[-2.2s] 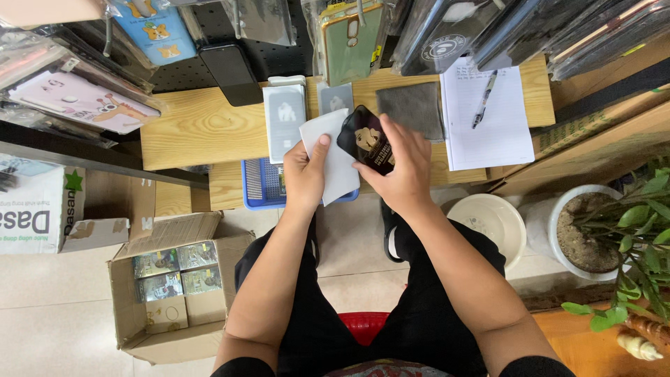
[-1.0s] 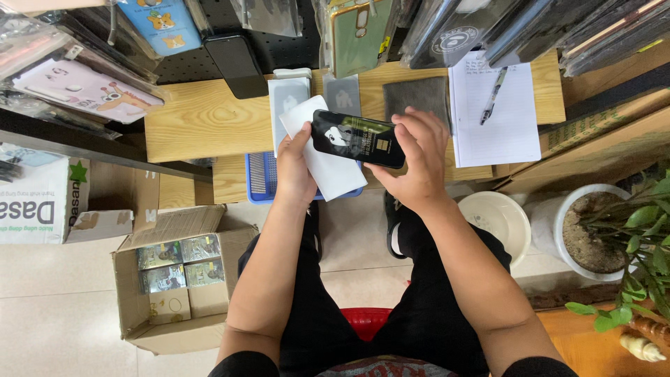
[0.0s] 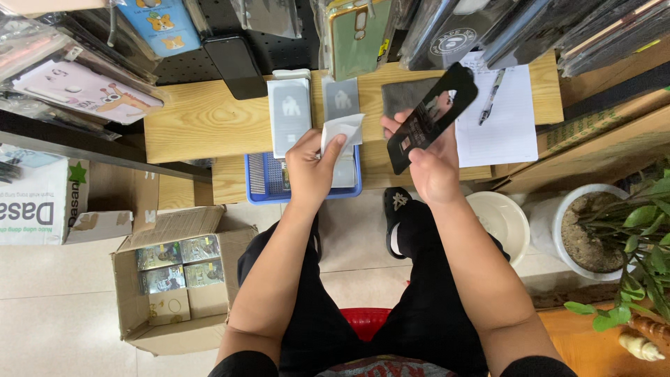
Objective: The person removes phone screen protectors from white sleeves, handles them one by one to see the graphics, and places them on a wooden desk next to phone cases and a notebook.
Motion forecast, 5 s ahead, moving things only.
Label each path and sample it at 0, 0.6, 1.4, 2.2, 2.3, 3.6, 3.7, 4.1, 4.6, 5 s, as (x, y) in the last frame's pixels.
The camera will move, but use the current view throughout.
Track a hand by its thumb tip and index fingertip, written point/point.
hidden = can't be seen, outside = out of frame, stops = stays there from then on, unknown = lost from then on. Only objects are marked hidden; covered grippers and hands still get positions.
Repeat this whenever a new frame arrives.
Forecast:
black screen protector with gorilla graphic: (431, 117) (435, 121) (405, 121) hidden hidden hidden hidden hidden hidden hidden
white translucent sleeve: (341, 134) (366, 153) (376, 167) (361, 178) (361, 177) (365, 140) (364, 139) (356, 130) (354, 135) (362, 133)
left hand: (341, 142)/(340, 155) (363, 157)/(371, 149) (377, 166)/(376, 169) (372, 158)/(373, 160) (370, 157)/(371, 156) (347, 145)/(336, 141) (339, 144)/(335, 140) (327, 136)/(328, 135) (316, 138)/(318, 119) (358, 151)/(323, 131)
right hand: (407, 159)/(431, 100) (424, 137)/(457, 99) (413, 143)/(448, 97) (378, 158)/(378, 152) (379, 156)/(378, 144) (380, 147)/(394, 146) (384, 143)/(395, 142) (383, 133)/(385, 134) (383, 141)/(387, 132) (364, 148)/(388, 140)

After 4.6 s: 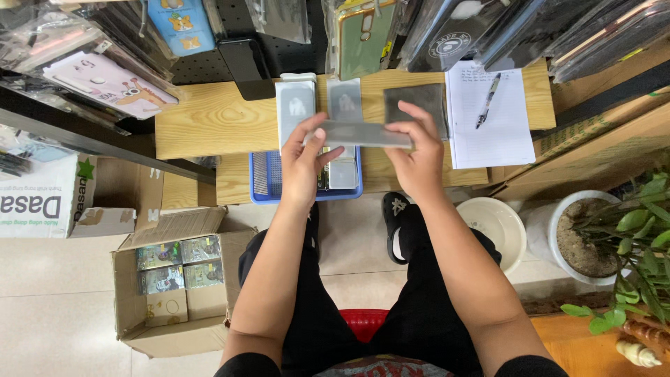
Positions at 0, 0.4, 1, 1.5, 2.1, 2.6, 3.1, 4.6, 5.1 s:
white translucent sleeve: (358, 134) (365, 130) (365, 127) (359, 120) (292, 115) (298, 116) stops
white translucent sleeve: (344, 102) (344, 102) (344, 102) (344, 102) (344, 102) (344, 102) (350, 112) (350, 135) (369, 139)
left hand: (322, 136)/(324, 118) (361, 150)/(328, 130) (351, 143)/(338, 135) (335, 135)/(319, 121) (290, 136)/(273, 118) (292, 136)/(279, 118) (357, 146)/(365, 165) (301, 140)/(380, 157) (329, 143)/(391, 168)
right hand: (386, 140)/(389, 131) (367, 147)/(390, 140) (383, 138)/(393, 137) (384, 134)/(384, 142) (357, 170)/(353, 154) (354, 181)/(351, 166) (381, 152)/(386, 152) (349, 212)/(352, 215) (349, 200)/(354, 187)

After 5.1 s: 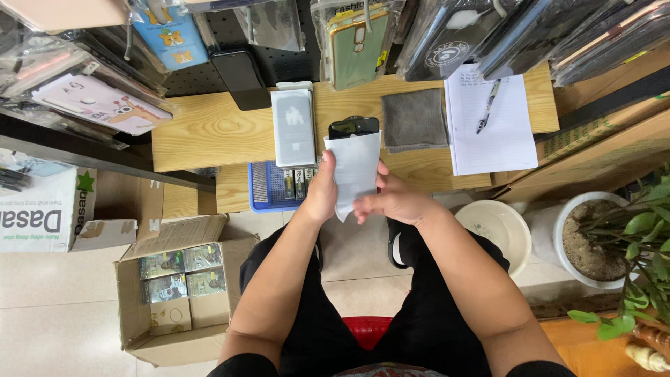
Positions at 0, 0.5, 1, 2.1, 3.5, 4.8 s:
black screen protector with gorilla graphic: (354, 128) (370, 129) (429, 146) (385, 182) (316, 156) (328, 158)
white translucent sleeve: (354, 174) (373, 182) (400, 218) (367, 239) (312, 106) (327, 109)
left hand: (324, 154)/(389, 177) (344, 145)/(398, 176) (388, 193)/(428, 228) (361, 156)/(414, 189) (282, 132)/(338, 131) (297, 132)/(332, 111)
right hand: (346, 210)/(351, 196) (412, 148)/(387, 123) (478, 125)/(436, 102) (421, 141)/(396, 132) (325, 251)/(305, 218) (333, 254)/(310, 217)

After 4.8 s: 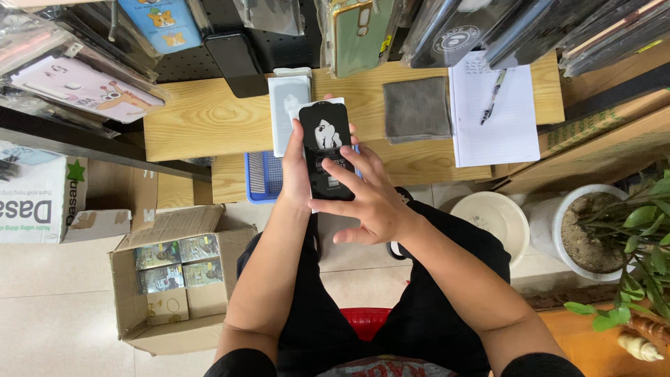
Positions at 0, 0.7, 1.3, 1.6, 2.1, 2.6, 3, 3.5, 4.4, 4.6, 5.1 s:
black screen protector with gorilla graphic: (328, 150) (362, 180) (335, 151) (338, 159) (367, 182) (365, 174) (355, 168) (345, 167) (304, 143) (312, 145) (316, 144)
white translucent sleeve: (336, 101) (349, 136) (308, 115) (313, 119) (356, 141) (343, 138) (325, 128) (360, 180) (337, 166) (299, 96) (336, 184)
left hand: (296, 122)/(332, 101) (350, 147)/(381, 147) (304, 115)/(359, 122) (309, 122)/(362, 130) (362, 146)/(391, 163) (352, 145)/(379, 151) (337, 133)/(364, 144) (340, 138)/(360, 146) (275, 121)/(312, 104) (269, 116)/(323, 102) (277, 122)/(298, 100)
right hand: (333, 250)/(310, 212) (376, 187)/(357, 151) (342, 251)/(315, 210) (337, 232)/(314, 197) (377, 180)/(364, 138) (375, 176)/(368, 129) (380, 173)/(379, 121) (376, 212)/(357, 160) (347, 240)/(325, 198) (327, 241)/(311, 204) (338, 229)/(320, 197)

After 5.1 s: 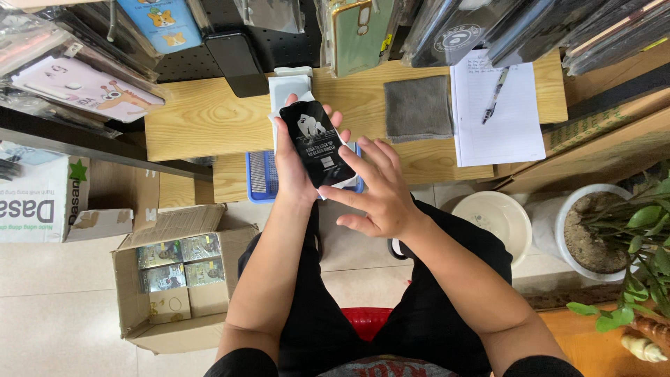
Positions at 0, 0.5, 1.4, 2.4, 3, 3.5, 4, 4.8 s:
black screen protector with gorilla graphic: (317, 143) (307, 143) (327, 146) hidden (368, 165) (405, 153) (401, 159) (441, 122)
white translucent sleeve: (337, 184) (326, 184) (318, 172) (344, 170) (355, 150) (332, 145) (343, 147) (355, 139)
left hand: (277, 121)/(299, 99) (268, 121)/(293, 102) (294, 123)/(305, 106) (332, 133)/(348, 115) (392, 175)/(358, 117) (320, 133)/(332, 143) (340, 140)/(342, 152) (348, 144)/(353, 136)
right hand: (338, 230)/(321, 197) (354, 216)/(340, 182) (346, 233)/(329, 200) (375, 196)/(347, 173) (375, 160)/(376, 117) (442, 124)/(394, 107) (442, 131)/(386, 119) (504, 109)/(473, 83)

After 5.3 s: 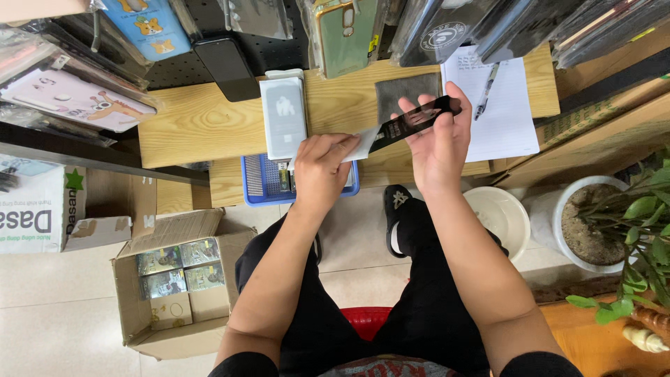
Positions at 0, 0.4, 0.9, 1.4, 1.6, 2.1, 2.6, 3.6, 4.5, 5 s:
black screen protector with gorilla graphic: (410, 125) (373, 132) hidden hidden hidden hidden hidden hidden hidden hidden
white translucent sleeve: (359, 146) (357, 160) (356, 173) (341, 143) (356, 133) (361, 137) (356, 136) stops
left hand: (349, 151)/(358, 145) (363, 158)/(361, 153) (365, 158)/(361, 151) (329, 139)/(321, 131) (320, 136)/(310, 128) (358, 149)/(327, 143) (346, 145)/(327, 142) (323, 135)/(302, 110) (356, 148)/(324, 144) (336, 137)/(330, 133)
right hand: (449, 118)/(451, 92) (371, 149)/(381, 116) (372, 152)/(371, 142) (356, 169)/(369, 176) (376, 141)/(381, 137) (363, 148)/(392, 143) (373, 143)/(387, 139) (374, 138)/(382, 123) (361, 150)/(393, 146) (377, 138)/(387, 137)

